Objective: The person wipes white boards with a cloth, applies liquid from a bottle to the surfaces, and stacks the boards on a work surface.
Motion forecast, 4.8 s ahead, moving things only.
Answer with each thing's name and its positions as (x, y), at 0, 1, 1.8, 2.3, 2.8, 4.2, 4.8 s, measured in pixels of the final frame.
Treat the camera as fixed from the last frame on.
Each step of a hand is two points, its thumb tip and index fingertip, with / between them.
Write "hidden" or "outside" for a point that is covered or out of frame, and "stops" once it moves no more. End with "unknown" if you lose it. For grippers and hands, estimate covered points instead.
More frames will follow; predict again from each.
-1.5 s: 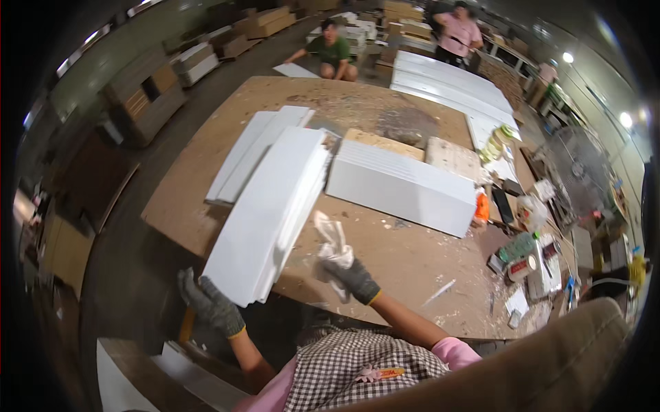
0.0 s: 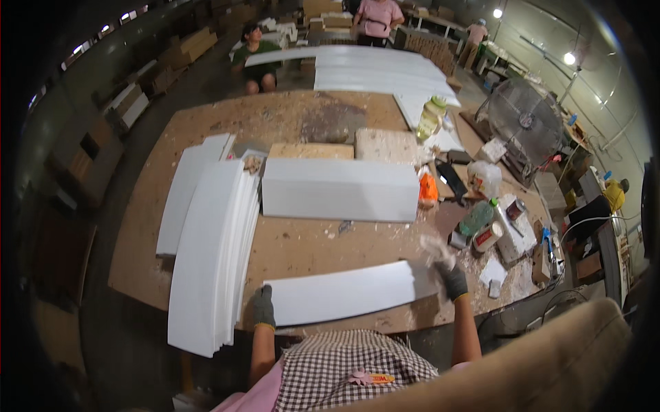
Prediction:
white cloth: (436, 252) (412, 259) (370, 217) stops
small folded sandpaper piece: (495, 288) (495, 288) (495, 288) (492, 289) (304, 301) (262, 290) (273, 312)
left hand: (268, 286)/(267, 289) (258, 268)/(277, 275) (255, 267)/(271, 272) (250, 271)/(261, 274) (265, 288)/(269, 279) (274, 272)/(277, 268) (276, 265)/(286, 273)
right hand: (438, 265)/(440, 255) (399, 272)/(413, 256) (394, 233)/(405, 218) (486, 293)/(496, 290) (320, 310)/(312, 298) (282, 295)/(272, 284) (293, 319)/(287, 311)

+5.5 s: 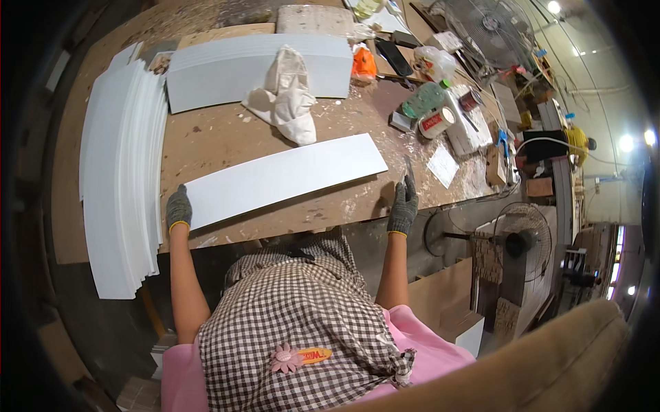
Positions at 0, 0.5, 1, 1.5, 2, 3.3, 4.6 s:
long white board: (286, 177) (285, 178) (283, 178) (289, 178) (290, 190) (286, 192) (282, 195)
small folded sandpaper piece: (404, 177) (394, 174) (404, 142) (423, 146) (406, 160) (396, 155) (409, 150)
left hand: (182, 193)/(182, 187) (177, 189)/(175, 192) (177, 201)/(177, 191) (159, 216)/(171, 199) (188, 218)/(189, 203) (178, 205)/(175, 200) (170, 205)/(172, 203)
right hand: (399, 184)/(406, 177) (386, 183)/(393, 175) (395, 150)/(404, 144) (431, 153)/(424, 146) (416, 165)/(404, 158) (394, 166)/(395, 154) (396, 165)/(396, 152)

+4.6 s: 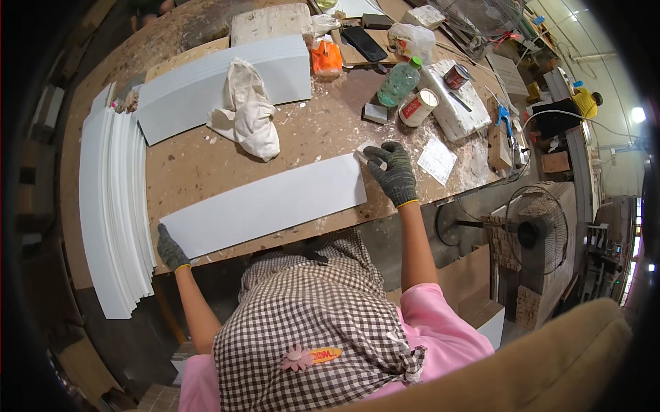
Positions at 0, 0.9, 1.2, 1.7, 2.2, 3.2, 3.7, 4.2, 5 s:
small folded sandpaper piece: (365, 152) (444, 165) (444, 164) (392, 153) (369, 151) (174, 183) (215, 185) (186, 198) (334, 145)
left hand: (161, 228)/(165, 225) (161, 230)/(161, 226) (161, 227)/(164, 224) (163, 229)/(161, 223) (164, 226)/(166, 222) (180, 224)/(177, 219) (179, 230)/(169, 222) (168, 228)/(182, 220) (169, 227)/(171, 218)
right hand: (373, 164)/(371, 150) (443, 169)/(449, 161) (442, 170)/(447, 162) (397, 162)/(400, 149) (374, 164)/(376, 148) (199, 181)/(193, 172) (246, 183)/(236, 174) (211, 191)/(201, 192) (337, 158)/(345, 141)

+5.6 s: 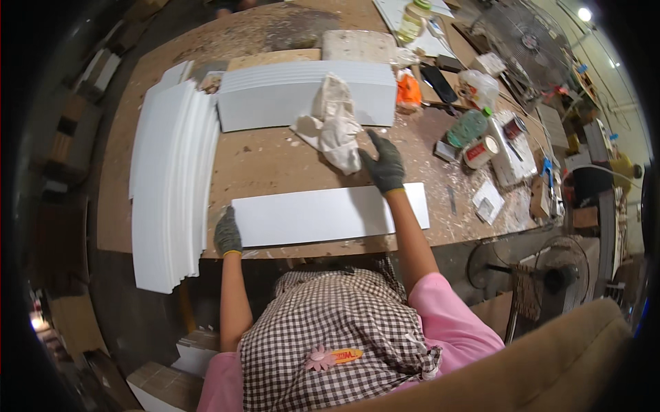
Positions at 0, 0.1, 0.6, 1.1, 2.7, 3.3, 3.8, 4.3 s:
white cloth: (331, 124) (325, 119) (307, 209) (333, 176) (353, 247) (194, 248) (249, 241) (361, 136)
long white board: (330, 213) (331, 213) (335, 213) (334, 213) (308, 215) (161, 185) (169, 181) (154, 188)
long white board: (304, 103) (304, 103) (304, 103) (304, 103) (304, 103) (304, 103) (304, 103) (287, 103)
left hand: (228, 218)/(229, 209) (231, 216)/(232, 208) (243, 219)/(242, 214) (240, 219)/(239, 210) (249, 214)/(251, 210) (148, 289)/(146, 278) (154, 289)/(149, 289) (217, 132)/(219, 129)
right hand: (365, 153)/(374, 131) (336, 142)/(338, 116) (279, 238)/(273, 217) (309, 188)/(307, 180) (336, 251)/(338, 237) (185, 224)/(165, 208) (246, 226)/(229, 222) (382, 114)/(379, 110)

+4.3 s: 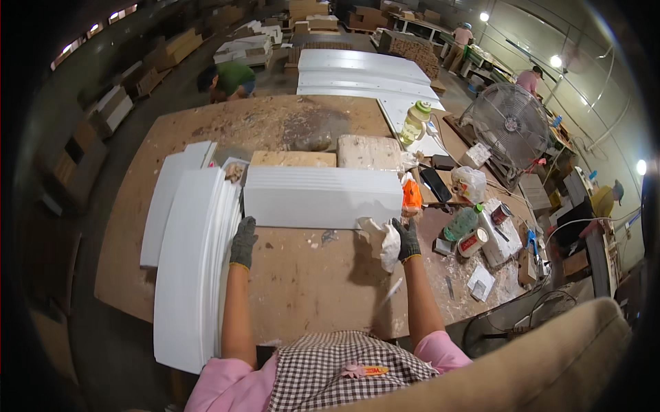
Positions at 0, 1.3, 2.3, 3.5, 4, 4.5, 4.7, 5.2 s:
white cloth: (383, 241) (414, 287) (290, 289) (418, 279) (446, 300) (381, 277) (274, 309) (308, 291)
long white board: (322, 206) (339, 305) (350, 299) (341, 305) (348, 303) (342, 306) (347, 305) (348, 304)
left hand: (258, 223)/(257, 219) (259, 294)/(263, 298) (260, 293)/(260, 293) (257, 308)/(250, 299) (248, 312)/(254, 301) (251, 304)/(261, 298) (244, 300)/(260, 299) (261, 309)/(267, 296)
right hand: (403, 223)/(399, 219) (424, 271)/(428, 261) (279, 306)/(283, 283) (423, 259)/(425, 257) (462, 283)/(453, 275) (363, 284)/(381, 270) (264, 335)/(259, 317) (292, 312)/(296, 290)

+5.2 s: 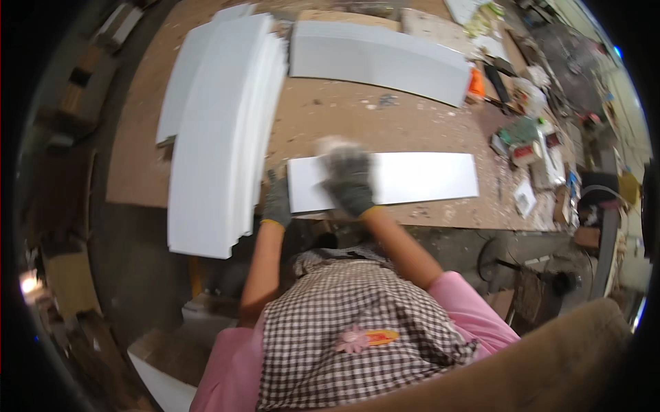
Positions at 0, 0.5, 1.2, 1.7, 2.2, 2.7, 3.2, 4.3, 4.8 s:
white cloth: (342, 160) (472, 170) (480, 130) (449, 114) stops
long white board: (387, 178) (377, 180) (379, 181) (370, 183) (372, 182) (374, 181) (385, 179) (393, 175) (375, 178)
small folded sandpaper piece: (522, 203) (522, 203) (522, 203) (521, 201) (485, 154) (489, 155) (402, 129) (304, 126) (518, 193)
left hand: (287, 181)/(293, 168) (271, 168)/(289, 170) (277, 176)/(271, 170) (261, 180)/(255, 170) (269, 173)/(260, 167) (269, 174)/(264, 166) (280, 184)/(276, 169) (293, 179)/(284, 166) (273, 168)/(270, 166)
right hand: (325, 183)/(332, 156) (471, 156)/(478, 149) (489, 125)/(496, 117) (510, 203)/(522, 204) (480, 170)/(477, 156) (485, 170)/(481, 156) (409, 145)/(405, 129) (317, 132)/(303, 129) (508, 193)/(519, 195)

